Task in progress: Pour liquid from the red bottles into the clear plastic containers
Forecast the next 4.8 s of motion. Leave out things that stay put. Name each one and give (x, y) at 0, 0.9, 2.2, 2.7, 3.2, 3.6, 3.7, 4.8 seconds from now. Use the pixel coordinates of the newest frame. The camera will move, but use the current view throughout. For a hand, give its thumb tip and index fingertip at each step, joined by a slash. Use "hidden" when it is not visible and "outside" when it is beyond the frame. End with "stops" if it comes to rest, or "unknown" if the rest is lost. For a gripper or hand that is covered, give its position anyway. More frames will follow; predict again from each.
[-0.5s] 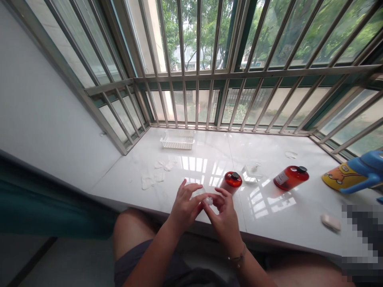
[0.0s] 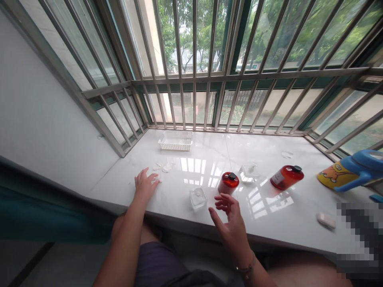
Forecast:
red bottle: (228, 184) (228, 184) (225, 186) (225, 195) stops
small black bottle cap: (232, 176) (232, 176) (228, 180) (228, 189) (230, 189) stops
left hand: (158, 180)/(158, 176) (160, 168)/(158, 162) (206, 199)/(203, 184) (225, 193)/(230, 186) (228, 198)/(225, 186) (229, 197)/(226, 182) (229, 196)/(228, 183) (227, 194)/(228, 180)
right hand: (212, 209)/(221, 195) (224, 214)/(229, 203) (219, 189)/(229, 177) (218, 197)/(228, 186) stops

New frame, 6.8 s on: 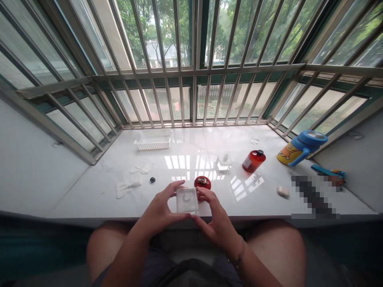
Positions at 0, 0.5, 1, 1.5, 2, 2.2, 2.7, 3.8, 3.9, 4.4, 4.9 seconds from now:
red bottle: (202, 185) (202, 185) (202, 185) (202, 185) (199, 188) (199, 190) (194, 196) (193, 204) stops
clear square container: (187, 201) (201, 206) (216, 210) (223, 207) (227, 203) (228, 203) (219, 201) (214, 204) stops
left hand: (188, 214)/(184, 182) (201, 230)/(198, 189) (200, 194)/(204, 178) (203, 194)/(196, 168) (205, 205)/(197, 173) (204, 203)/(199, 180) (200, 214)/(196, 186) (199, 222)/(196, 194) (199, 223)/(196, 194) (203, 225)/(198, 195) (203, 224)/(199, 194)
right hand: (196, 216)/(200, 191) (196, 223)/(203, 194) (209, 226)/(218, 200) (214, 220)/(226, 197) (220, 217)/(232, 196) (221, 215)/(232, 195) (215, 213)/(224, 193) (216, 216)/(215, 195) (217, 216)/(215, 195) (221, 215)/(214, 191) (221, 214)/(212, 190)

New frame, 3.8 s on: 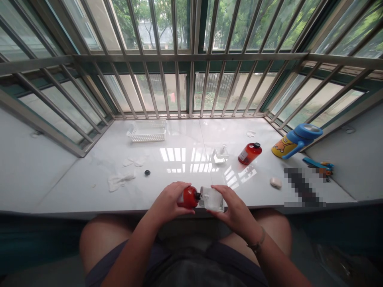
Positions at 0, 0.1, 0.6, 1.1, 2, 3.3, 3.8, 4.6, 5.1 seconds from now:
right hand: (212, 207)/(211, 188) (212, 208)/(211, 187) (217, 207)/(210, 184) (217, 206)/(208, 183) (218, 204)/(208, 183) (221, 202)/(208, 183) (222, 201)/(208, 183) stops

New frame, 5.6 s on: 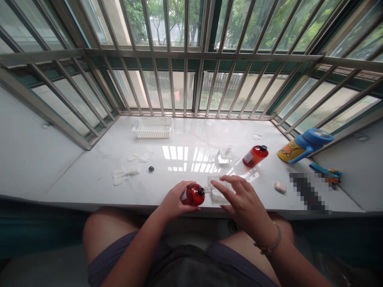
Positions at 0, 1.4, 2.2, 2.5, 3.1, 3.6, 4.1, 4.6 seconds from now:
right hand: (228, 197)/(212, 182) (227, 193)/(212, 182) (227, 192)/(212, 182) stops

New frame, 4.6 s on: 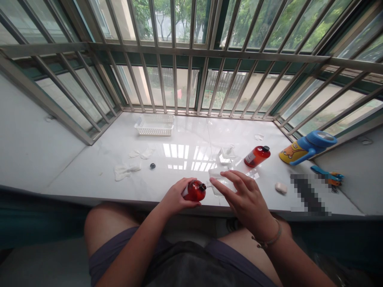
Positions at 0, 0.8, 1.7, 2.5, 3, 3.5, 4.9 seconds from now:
clear square container: (220, 183) (219, 182) (219, 180) (218, 180) (217, 179) (217, 178) (211, 177)
right hand: (227, 188)/(212, 181) (228, 187)/(211, 181) (227, 187)/(210, 181) (226, 185)/(208, 181) (226, 187)/(207, 181) (224, 188)/(207, 182) (219, 185)/(202, 181)

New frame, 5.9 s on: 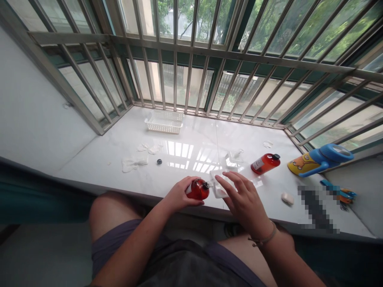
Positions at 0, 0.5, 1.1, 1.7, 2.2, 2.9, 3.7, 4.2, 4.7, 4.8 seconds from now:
red bottle: (197, 190) (195, 176) stops
small black bottle cap: (159, 162) (159, 162) (161, 161) (175, 162) (192, 162) (203, 168) stops
left hand: (204, 205)/(203, 181) (203, 186)/(195, 167) (164, 163)/(164, 156) (176, 159)/(173, 158) (193, 156)/(189, 156) (201, 170)/(201, 167) (201, 171)/(198, 168) (197, 170)/(196, 162) stops
right hand: (225, 189)/(216, 178) (218, 194)/(229, 179) (213, 193)/(223, 179) stops

